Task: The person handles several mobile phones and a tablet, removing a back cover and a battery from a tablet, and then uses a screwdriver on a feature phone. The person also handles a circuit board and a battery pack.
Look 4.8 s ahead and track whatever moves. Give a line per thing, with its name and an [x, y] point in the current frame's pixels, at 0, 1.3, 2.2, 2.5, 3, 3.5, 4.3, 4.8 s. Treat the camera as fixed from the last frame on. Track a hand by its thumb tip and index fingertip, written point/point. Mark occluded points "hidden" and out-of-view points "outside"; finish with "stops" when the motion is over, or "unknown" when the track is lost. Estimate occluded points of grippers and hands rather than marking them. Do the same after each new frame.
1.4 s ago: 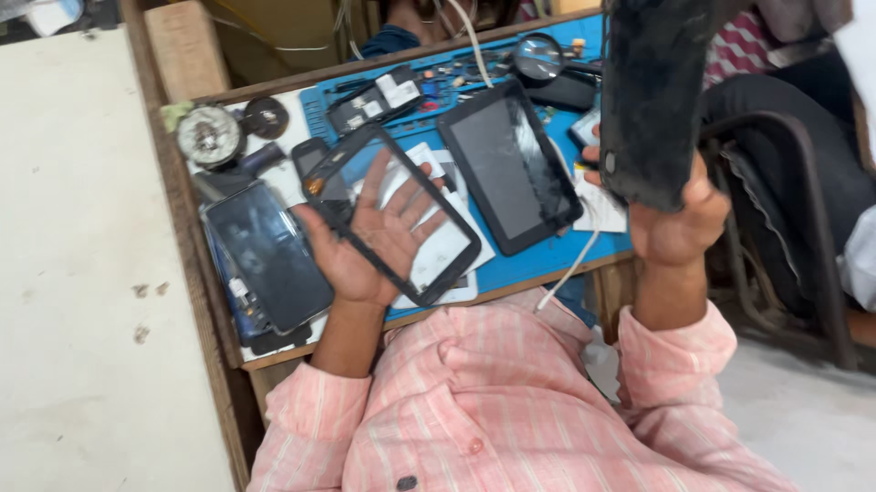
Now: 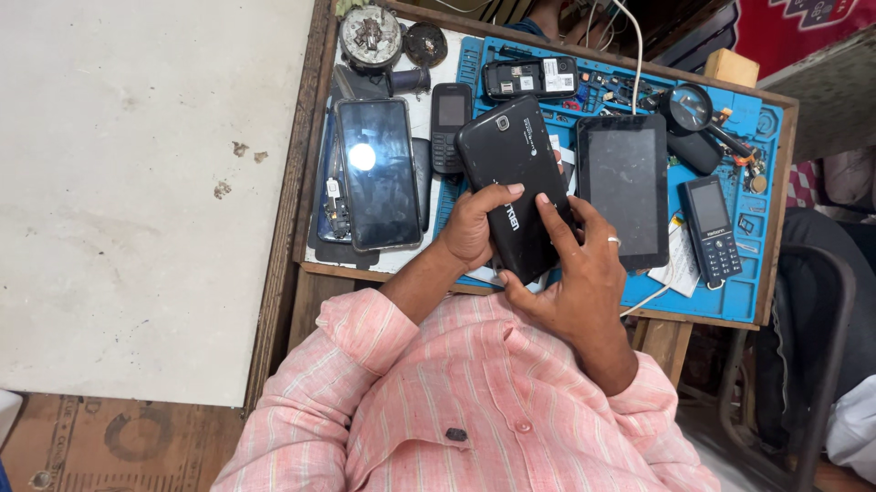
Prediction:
black tablet back cover with white logo: [520, 189] [516, 192] [520, 195] [510, 187] [526, 203] [535, 234] [568, 225] [564, 225]
clear touchscreen with black frame: hidden hidden hidden hidden hidden [546, 219] [571, 220] [569, 215]
left hand: [516, 190]/[548, 154] [510, 192]/[544, 154] [506, 198]/[544, 139] [488, 188]/[519, 149] [483, 206]/[500, 156] [488, 223]/[493, 191] [539, 216]/[542, 188] [536, 218]/[534, 200]
right hand: [501, 277]/[542, 199] [503, 276]/[542, 202] [576, 256]/[567, 239] [528, 274]/[509, 276] [599, 262]/[585, 249] [593, 264]/[617, 240] [592, 249]/[615, 234] [585, 246]/[611, 230]

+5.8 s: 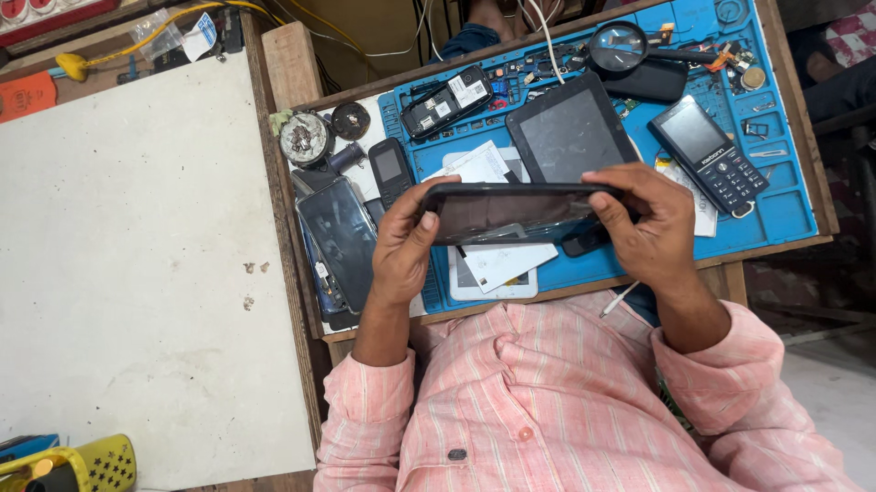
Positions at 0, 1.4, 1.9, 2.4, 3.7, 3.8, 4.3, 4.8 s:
black tablet back cover with white logo: [520, 212] [454, 218] [409, 216] [482, 204] [506, 190] stops
clear touchscreen with black frame: [520, 215] hidden hidden [482, 204] [506, 190] stops
black tablet: [575, 148] [575, 148] [567, 152] [677, 124] [582, 164] [569, 172] [567, 172] [573, 175]
white tablet: [490, 276] [490, 276] [490, 276] [490, 276] [490, 276] [490, 276] [488, 271] [323, 203]
silver LCD panel with orange ribbon: [490, 219] [490, 219] [490, 219] hidden [464, 207] [464, 206] [470, 203] [439, 243]
left hand: [431, 214]/[448, 181] [434, 261]/[429, 157] [337, 236]/[418, 166] [456, 197]/[419, 150] [495, 262]/[417, 196] [496, 262]/[416, 196] [466, 249]/[437, 198] [305, 249]/[255, 211]
right hand: [590, 193]/[591, 173] [507, 276]/[495, 239] [551, 225]/[607, 137] [704, 158]/[769, 106] [635, 192]/[641, 138] [620, 193]/[624, 145] [613, 191]/[616, 147] [617, 196]/[623, 149]

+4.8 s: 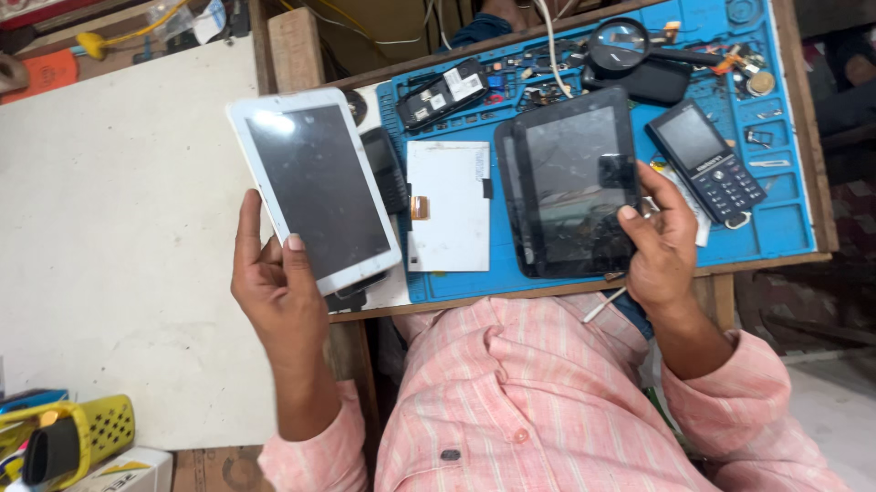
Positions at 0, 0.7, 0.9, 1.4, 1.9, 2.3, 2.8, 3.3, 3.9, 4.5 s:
black tablet back cover with white logo: [509, 194] [509, 194] [509, 194] [540, 221] [583, 209] [658, 170] [561, 181] [644, 182] [636, 230] [636, 230]
clear touchscreen with black frame: [509, 194] [509, 194] [509, 194] [550, 220] [611, 184] hidden hidden hidden hidden hidden
black tablet: [578, 183] [591, 201] [559, 189] [529, 92] [449, 82] [455, 101] [463, 127] [446, 130] [464, 136] [284, 134]
white tablet: [315, 191] [534, 207] [505, 205] [474, 120] [406, 120] [491, 142] [481, 136] [480, 158] [534, 157] [787, 170]
left hand: [295, 234]/[250, 192] [514, 246]/[488, 182] [492, 248]/[468, 185] [471, 174]/[466, 122] [419, 158]/[408, 127] [477, 175]/[461, 121] [492, 174]/[481, 132] [468, 182]/[443, 151] [504, 186]/[470, 144] [296, 163]/[330, 138]
right hand: [620, 209]/[633, 161] [573, 265]/[597, 191] [555, 276]/[576, 186] [533, 307]/[571, 215] [640, 274]/[641, 170] [773, 204]/[681, 107] [578, 220]/[585, 168] [690, 239]/[700, 173] [572, 201]/[616, 145] [750, 152]/[690, 132]

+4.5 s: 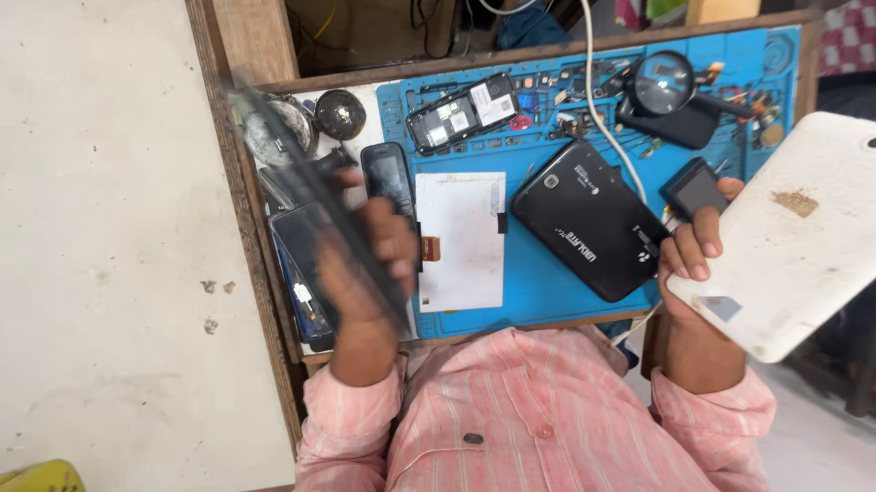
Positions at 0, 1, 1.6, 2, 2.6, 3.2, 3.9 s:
black tablet back cover with white logo: [591, 220] [591, 220] [591, 220] [567, 171] [510, 201] [594, 226] [598, 219]
black tablet: [322, 205] [456, 153] [436, 186] [542, 233] [619, 246] [508, 216] [606, 253]
white tablet: [787, 235] [598, 239] [649, 308] [709, 248] [681, 300] [510, 280] [609, 300]
left hand: [315, 219]/[358, 185] [379, 191]/[369, 161] [370, 185]/[354, 153] [437, 224]/[419, 177] [495, 232]/[485, 192] [433, 211]/[473, 194] [504, 247]/[475, 173]
right hand: [773, 225]/[725, 197] [564, 271]/[641, 218] [582, 309]/[598, 261] [652, 248]/[673, 221] [631, 279]/[627, 241] [697, 256]/[718, 228] [707, 265]/[722, 234]

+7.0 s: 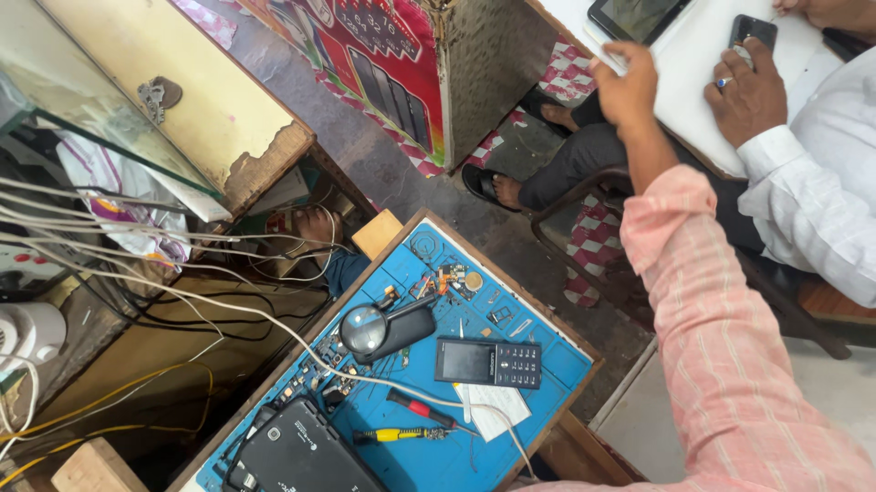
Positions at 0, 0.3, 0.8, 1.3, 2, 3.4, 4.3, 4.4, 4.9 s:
black tablet back cover with white logo: [308, 462] [303, 482] [353, 472] [409, 416] [422, 453] outside [342, 470] [343, 472] [350, 476]
left hand: [315, 485]/[270, 470] [309, 488]/[260, 473] outside/[304, 478] outside outside outside/[361, 467] outside/[313, 456] outside/[314, 453] outside/[310, 462]
right hand: [595, 60]/[607, 46] [547, 159]/[542, 146] outside/[355, 424] [440, 439]/[410, 366] [430, 451]/[417, 392] outside/[338, 488] outside outside outside

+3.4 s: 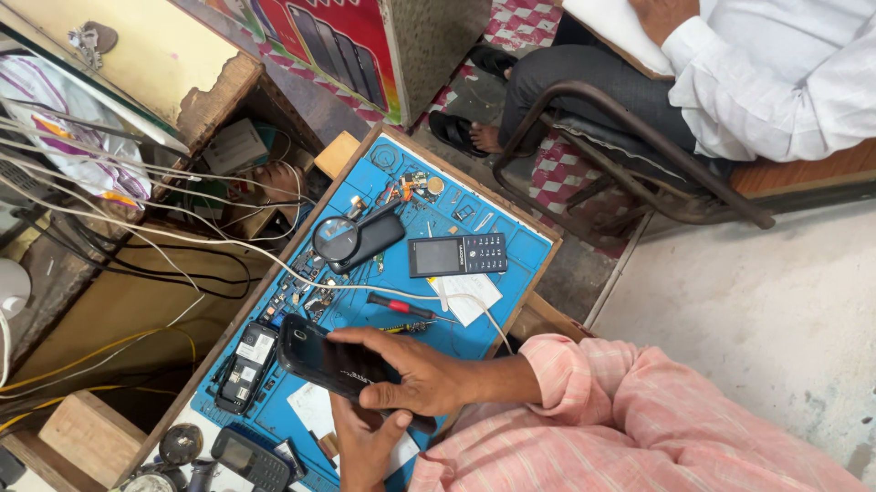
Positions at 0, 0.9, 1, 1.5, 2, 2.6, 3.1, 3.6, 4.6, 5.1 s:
black tablet back cover with white logo: [349, 372] [334, 351] [335, 352] [342, 354] [347, 320] [363, 302] [420, 301] [364, 366] stops
clear touchscreen with black frame: hidden [319, 360] [320, 361] [326, 369] [323, 378] [306, 383] [301, 378] [358, 364] [364, 375] [365, 381]
left hand: [401, 412]/[352, 351] [374, 375]/[306, 340] [375, 373]/[306, 337] [387, 376]/[303, 341] [382, 393]/[304, 342] [337, 435]/[304, 329] [309, 405]/[302, 354] [341, 382]/[338, 351] [302, 376]/[285, 371] [303, 379]/[290, 376]
right hand: [364, 400]/[332, 337] [408, 391]/[366, 362] [409, 390]/[361, 358] [417, 395]/[367, 362] [433, 345]/[385, 310] [421, 323]/[389, 289] [469, 313]/[438, 271] [397, 369]/[372, 302] [402, 377]/[375, 318] [403, 390]/[372, 330]

